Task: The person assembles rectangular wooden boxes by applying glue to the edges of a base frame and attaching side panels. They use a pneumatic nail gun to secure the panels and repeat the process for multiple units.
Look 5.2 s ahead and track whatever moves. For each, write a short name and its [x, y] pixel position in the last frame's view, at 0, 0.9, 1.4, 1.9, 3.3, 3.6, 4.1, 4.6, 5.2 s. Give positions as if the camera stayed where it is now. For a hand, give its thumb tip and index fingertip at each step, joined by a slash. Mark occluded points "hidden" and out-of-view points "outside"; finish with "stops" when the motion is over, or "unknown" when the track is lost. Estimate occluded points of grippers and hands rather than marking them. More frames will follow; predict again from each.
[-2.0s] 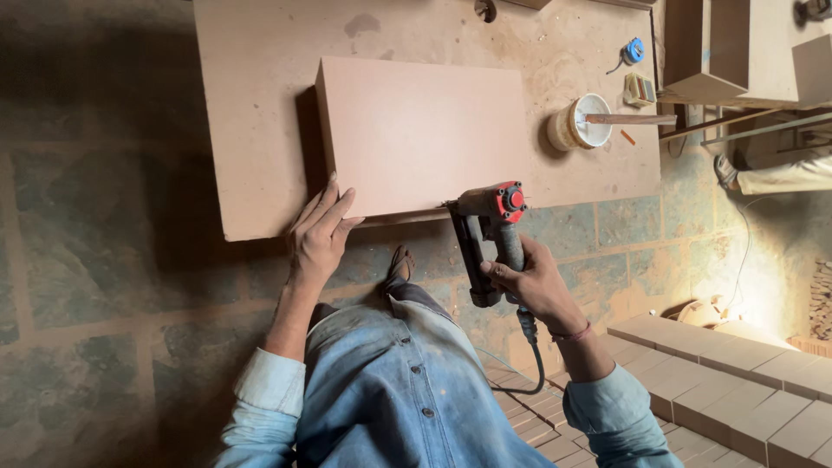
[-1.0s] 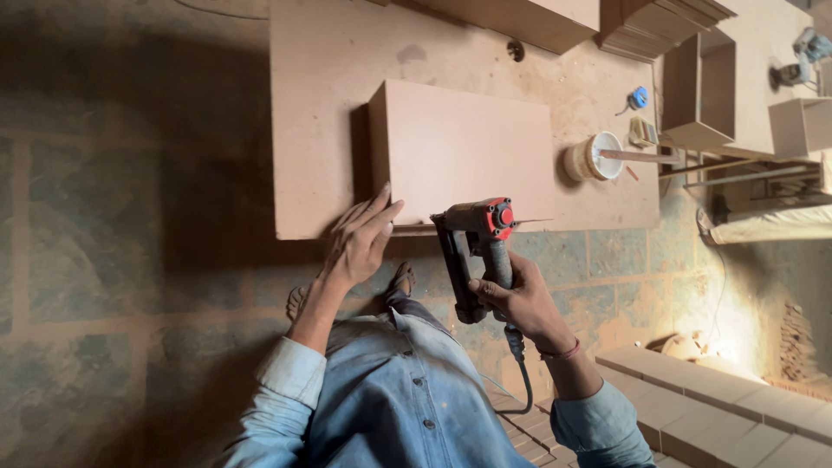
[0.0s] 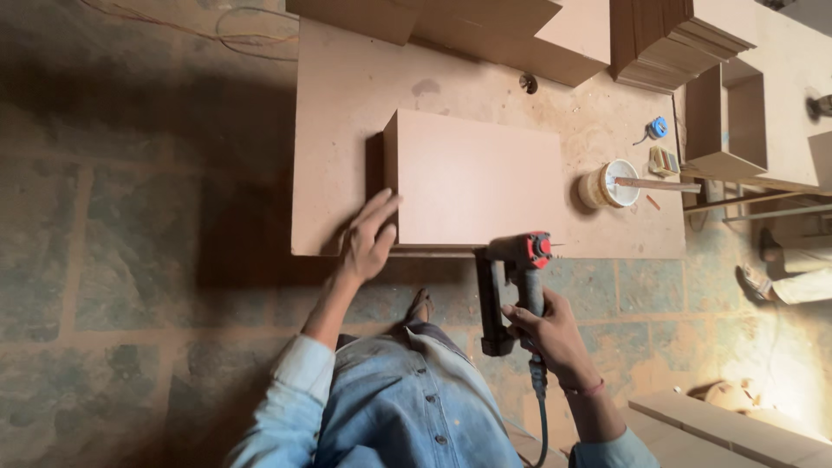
rectangular wooden box: [474, 181] [378, 267] [451, 212] [489, 213] [479, 191] [483, 198] [444, 197] [438, 198] [451, 194]
pneumatic nail gun: [514, 286] [621, 280] [615, 242] [632, 236] stops
wooden glue stick: [654, 185] [654, 185] [654, 185] [645, 198] [634, 232] [633, 232] [546, 202] [550, 210] [555, 255]
left hand: [389, 228]/[397, 196] [332, 320]/[314, 301] [466, 311]/[393, 285] [382, 220]/[403, 184] [388, 218]/[377, 202] [384, 222]/[372, 204] [339, 188]/[330, 169] [331, 190]/[320, 176] [370, 241]/[354, 243]
right hand: [506, 306]/[511, 302] [634, 286]/[621, 279] [623, 253]/[614, 256] [634, 204]/[631, 190] [646, 248]/[634, 247] [635, 251]/[622, 245] [547, 213]/[545, 197] [553, 226]/[547, 212] [546, 277]/[551, 252]

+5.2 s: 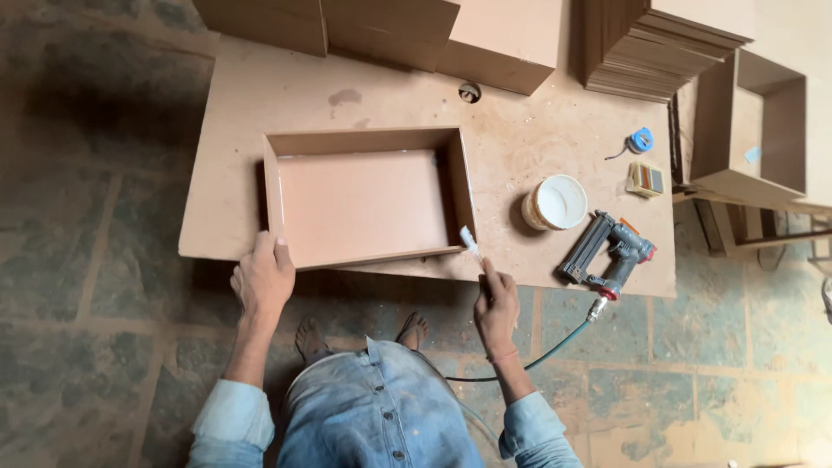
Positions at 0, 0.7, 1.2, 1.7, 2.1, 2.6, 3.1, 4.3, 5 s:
rectangular wooden box: [369, 198] [381, 198] [349, 176] [352, 173] [351, 175] [365, 206] [378, 204] [388, 196] [441, 178]
wooden glue stick: [482, 263] [355, 295] [424, 289] [425, 289] [412, 300] [374, 307] [293, 300] [621, 191] [621, 191]
flat wooden panel: [705, 13] hidden hidden hidden hidden hidden hidden outside outside
left hand: [282, 240]/[273, 242] [286, 232]/[297, 195] [367, 274]/[350, 269] [278, 217]/[296, 187] [355, 260]/[342, 220] [307, 237]/[306, 213] [268, 212]/[306, 179] [401, 294]/[387, 275] [496, 240]/[484, 202]
right hand: [482, 287]/[485, 260] [362, 301]/[347, 276] [430, 310]/[435, 282] [419, 305]/[418, 271] [417, 322]/[416, 289] [388, 328]/[386, 290] [308, 321]/[295, 280] [658, 21]/outside [755, 105]/[773, 89]

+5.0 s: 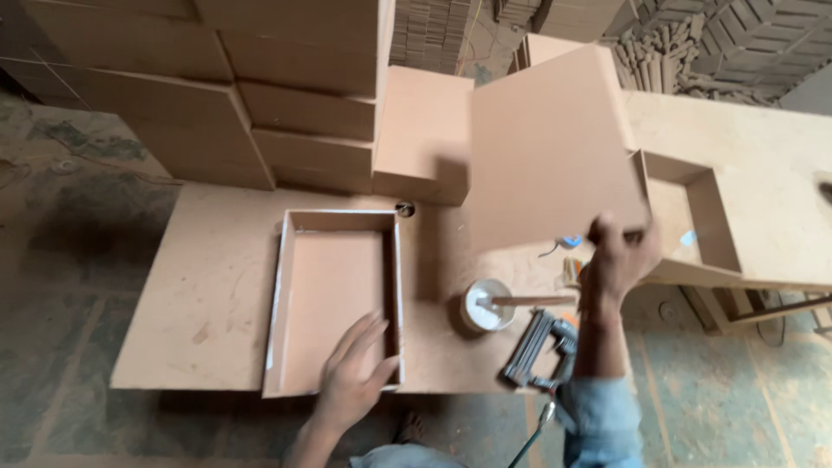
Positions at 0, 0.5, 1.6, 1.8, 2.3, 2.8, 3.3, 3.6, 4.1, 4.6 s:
rectangular wooden box: [335, 302] [280, 284] [348, 290] [348, 287] [355, 283] [353, 283] [340, 282] [333, 283] stops
pneumatic nail gun: [542, 352] [542, 352] [542, 352] [542, 352] [542, 352] [566, 338] [463, 400] [428, 405] [413, 407] [388, 406]
flat wooden panel: [553, 153] [359, 275] [351, 282] [352, 280] [356, 279] [355, 278] [346, 276] stops
left hand: [395, 357]/[380, 321] [328, 388]/[290, 338] [321, 375]/[294, 339] [322, 375]/[295, 339] [323, 374]/[300, 341] [325, 376]/[300, 341] [327, 369]/[302, 338] [328, 369]/[305, 336] [333, 369]/[310, 336] [326, 367]/[315, 341]
right hand: [609, 216]/[622, 201] [402, 377]/[433, 347] [410, 370]/[419, 348] [410, 369]/[418, 345] [462, 370]/[464, 342] [567, 359]/[573, 365] [462, 422]/[470, 410] [413, 427]/[428, 401] [400, 432]/[414, 404] [376, 433]/[390, 405]

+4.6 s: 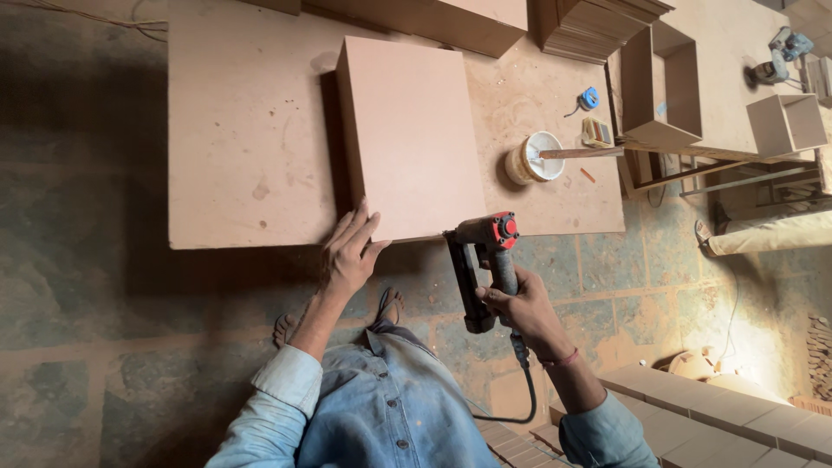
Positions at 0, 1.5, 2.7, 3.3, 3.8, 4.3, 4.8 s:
rectangular wooden box: [408, 142] [416, 144] [415, 179] [418, 175] [421, 174] stops
pneumatic nail gun: [482, 265] [459, 278] [545, 267] [506, 268] [464, 269] [412, 265] [413, 265]
flat wooden panel: [413, 138] [421, 141] [416, 177] [420, 172] [425, 171] [429, 170] [431, 167]
left hand: [388, 240]/[375, 212] [380, 110]/[380, 77] [359, 244]/[336, 225] [360, 242]/[343, 223] [358, 243]/[352, 225] [356, 243]/[361, 228] [352, 243]/[364, 226]
right hand: [480, 289]/[479, 266] [451, 297]/[455, 290] [537, 289]/[538, 269] [503, 292]/[503, 273] [462, 295]/[465, 280] [417, 296]/[417, 270] [416, 296]/[418, 272]

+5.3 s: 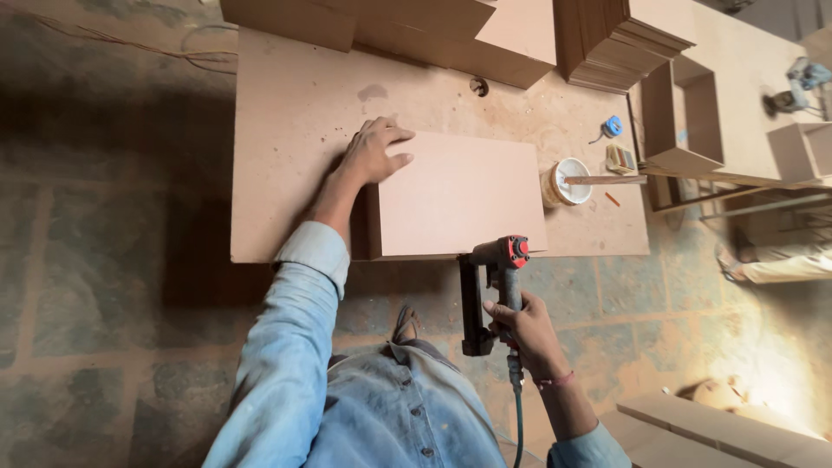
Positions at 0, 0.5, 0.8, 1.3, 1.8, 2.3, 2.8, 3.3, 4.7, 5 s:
rectangular wooden box: [456, 195] [431, 192] [436, 190] [435, 190] [436, 189] [441, 184] [440, 189] [430, 194] [437, 209] [439, 210]
pneumatic nail gun: [494, 289] [546, 283] [543, 303] [540, 303] [502, 312] [464, 312] [489, 320] [559, 289] [520, 299] [490, 300]
flat wooden panel: [460, 194] [433, 189] [437, 187] [438, 187] [441, 186] [446, 182] [445, 187] [432, 190] [439, 207] [442, 207]
left hand: [409, 162]/[410, 134] [411, 290]/[396, 268] [417, 292]/[402, 269] [415, 291]/[403, 269] [410, 290]/[408, 271] [395, 293]/[411, 269] [412, 156]/[410, 120] [368, 258]/[351, 225] [376, 275]/[367, 258] [377, 274]/[372, 257]
right hand: [488, 307]/[491, 291] [544, 303]/[541, 292] [542, 323]/[536, 308] [535, 325]/[537, 317] [501, 336]/[506, 331] [466, 341]/[464, 320] [483, 338]/[489, 333] [548, 304]/[551, 301] [519, 323]/[514, 303] [493, 327]/[488, 304]

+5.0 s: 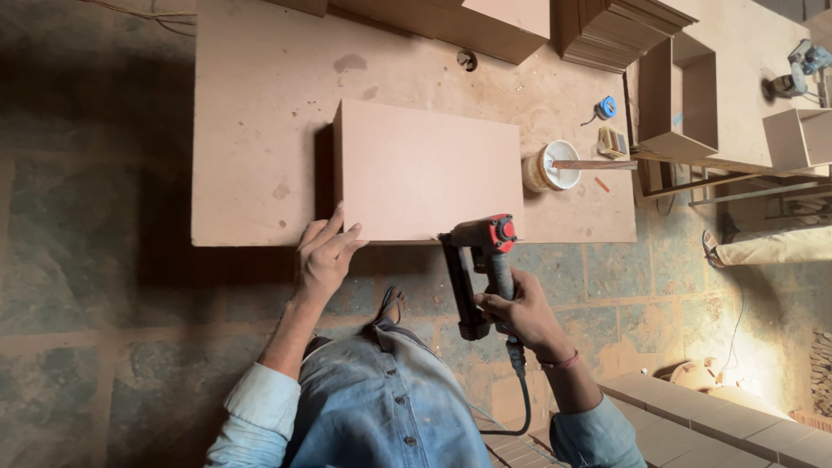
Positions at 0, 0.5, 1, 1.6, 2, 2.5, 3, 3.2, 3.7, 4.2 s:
rectangular wooden box: [429, 175] [427, 170] [433, 170] [426, 180] [442, 221] [525, 169] outside outside outside outside
pneumatic nail gun: [478, 270] [435, 263] [372, 259] [506, 284] [607, 266] [609, 217] [587, 216] [585, 209] [588, 197] [588, 197]
flat wooden panel: [433, 173] [432, 169] [440, 168] [430, 178] [445, 219] [528, 166] outside outside outside outside
left hand: [362, 241]/[357, 223] [362, 239]/[362, 222] [358, 238]/[369, 221] [342, 187]/[330, 161] [368, 276]/[334, 259] [409, 262]/[391, 241] [539, 35]/[505, 37] [511, 13]/[466, 35] [510, 6]/[454, 51] outside/[424, 36]
right hand: [479, 298]/[476, 275] [455, 295]/[452, 271] [415, 291]/[412, 266] [498, 306]/[498, 285] [589, 270]/[581, 267] [572, 232]/[563, 233] [550, 229]/[542, 231] [549, 225]/[539, 226] [560, 207]/[546, 213] [604, 168]/[608, 162]

